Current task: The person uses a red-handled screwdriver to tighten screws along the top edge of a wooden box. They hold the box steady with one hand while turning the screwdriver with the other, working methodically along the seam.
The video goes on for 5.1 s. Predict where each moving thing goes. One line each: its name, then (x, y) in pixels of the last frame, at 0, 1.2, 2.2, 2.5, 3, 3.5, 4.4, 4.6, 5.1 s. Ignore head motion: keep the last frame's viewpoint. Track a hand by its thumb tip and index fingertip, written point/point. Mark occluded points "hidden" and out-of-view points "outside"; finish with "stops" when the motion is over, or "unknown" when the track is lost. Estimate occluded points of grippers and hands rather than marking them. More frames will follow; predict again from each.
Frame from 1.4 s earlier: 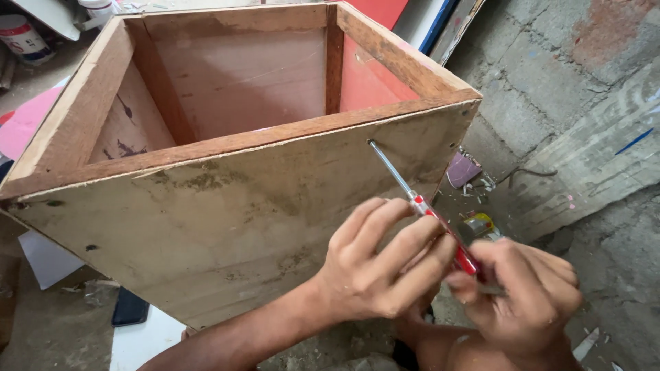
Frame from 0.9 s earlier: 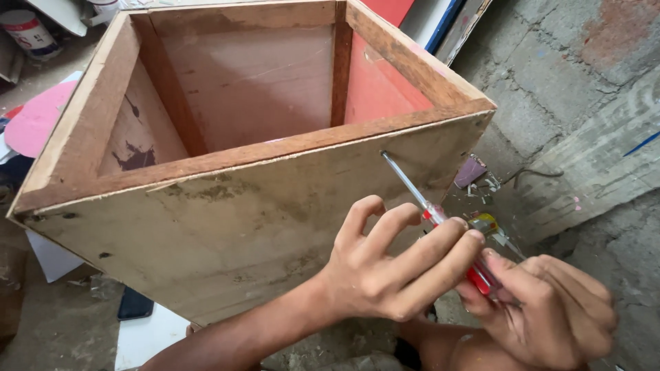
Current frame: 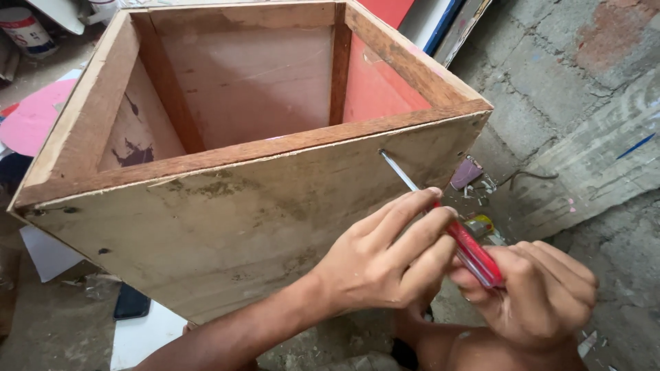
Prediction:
red-handled screwdriver: (445, 220) (448, 229) (435, 217) (435, 213) (440, 212) (457, 226) (444, 235) (450, 233) (441, 236)
open wooden box: (258, 165) (258, 165) (258, 165) (258, 165) (258, 165) (258, 165) (251, 182) stops
small dark screw: (382, 151) (381, 152) (377, 150) (376, 146) (380, 150) (386, 163) stops
left hand: (442, 253)/(442, 241) (446, 264)/(471, 228) (456, 260)/(457, 247) (452, 267)/(450, 246) (454, 245)/(454, 239) (342, 176)/(342, 149) (351, 166)/(333, 156) (364, 163)/(334, 156) (357, 165)/(334, 154)
right hand: (456, 274)/(489, 260) (465, 272)/(480, 250) (461, 280)/(476, 261) (474, 262)/(485, 289) (474, 272)/(499, 245) (493, 259)/(503, 264) (447, 253)/(481, 257) (465, 248)/(487, 273) (442, 258)/(478, 269)

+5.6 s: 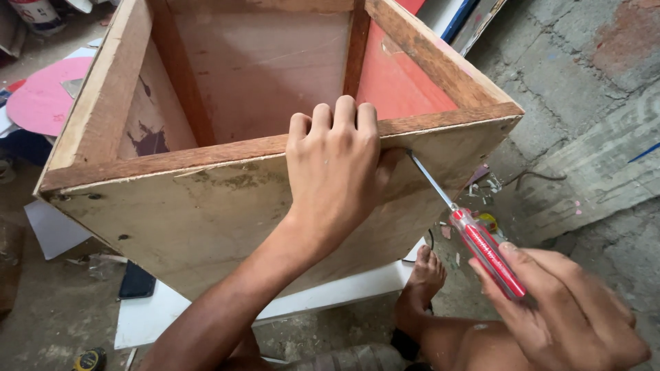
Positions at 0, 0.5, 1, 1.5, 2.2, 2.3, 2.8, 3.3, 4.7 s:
red-handled screwdriver: (467, 226) (472, 222) (464, 222) (454, 222) (466, 232) (473, 227) (449, 210) (452, 235) (443, 301)
open wooden box: (276, 161) (283, 160) (280, 161) (274, 170) (292, 163) (292, 162) (294, 162) (294, 167) (364, 132)
small dark screw: (409, 151) (409, 151) (412, 154) (410, 156) (416, 159) (420, 160) (414, 157) (412, 160) hidden
left hand: (378, 152)/(359, 137) (368, 155)/(361, 140) (375, 156)/(363, 142) (373, 157)/(369, 137) (395, 162)/(370, 143) (397, 162)/(369, 145) (397, 159)/(365, 145) (362, 151)/(363, 150) (419, 130)/(410, 138)
right hand: (485, 246)/(500, 253) (496, 242)/(505, 250) (478, 233)/(474, 227) (457, 224)/(469, 244) (455, 273)/(468, 220) (474, 253)/(469, 218) (453, 247)/(449, 213) (464, 226)/(451, 217) (437, 272)/(444, 266)

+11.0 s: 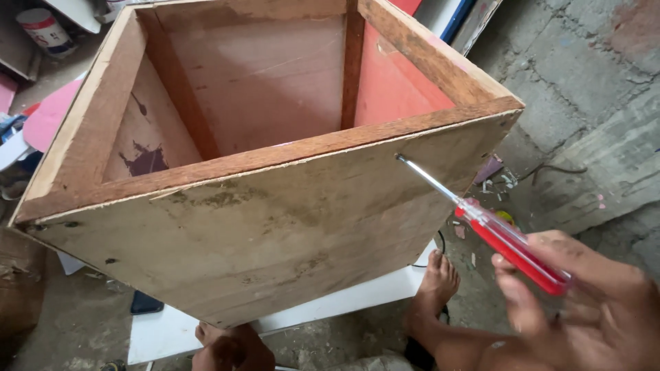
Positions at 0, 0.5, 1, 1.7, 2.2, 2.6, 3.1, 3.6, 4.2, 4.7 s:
red-handled screwdriver: (483, 223) (470, 212) (458, 173) (444, 110) (465, 129) (469, 145) (482, 192) (460, 204) (459, 200) (457, 229)
open wooden box: (270, 173) (270, 173) (270, 173) (273, 147) (270, 151) (267, 150) (268, 157) (266, 156) (261, 146) (270, 159)
small dark screw: (398, 157) (393, 137) (390, 104) (385, 80) (388, 94) (392, 101) (398, 133) (396, 137) hidden hidden
right hand: (502, 277)/(534, 250) (503, 264)/(510, 271) (479, 223)/(505, 196) (490, 123)/(494, 101) (493, 160)/(540, 141) (503, 153)/(538, 182) (515, 230)/(536, 198) (505, 247)/(523, 269) (505, 238)/(525, 272) (474, 291)/(494, 231)

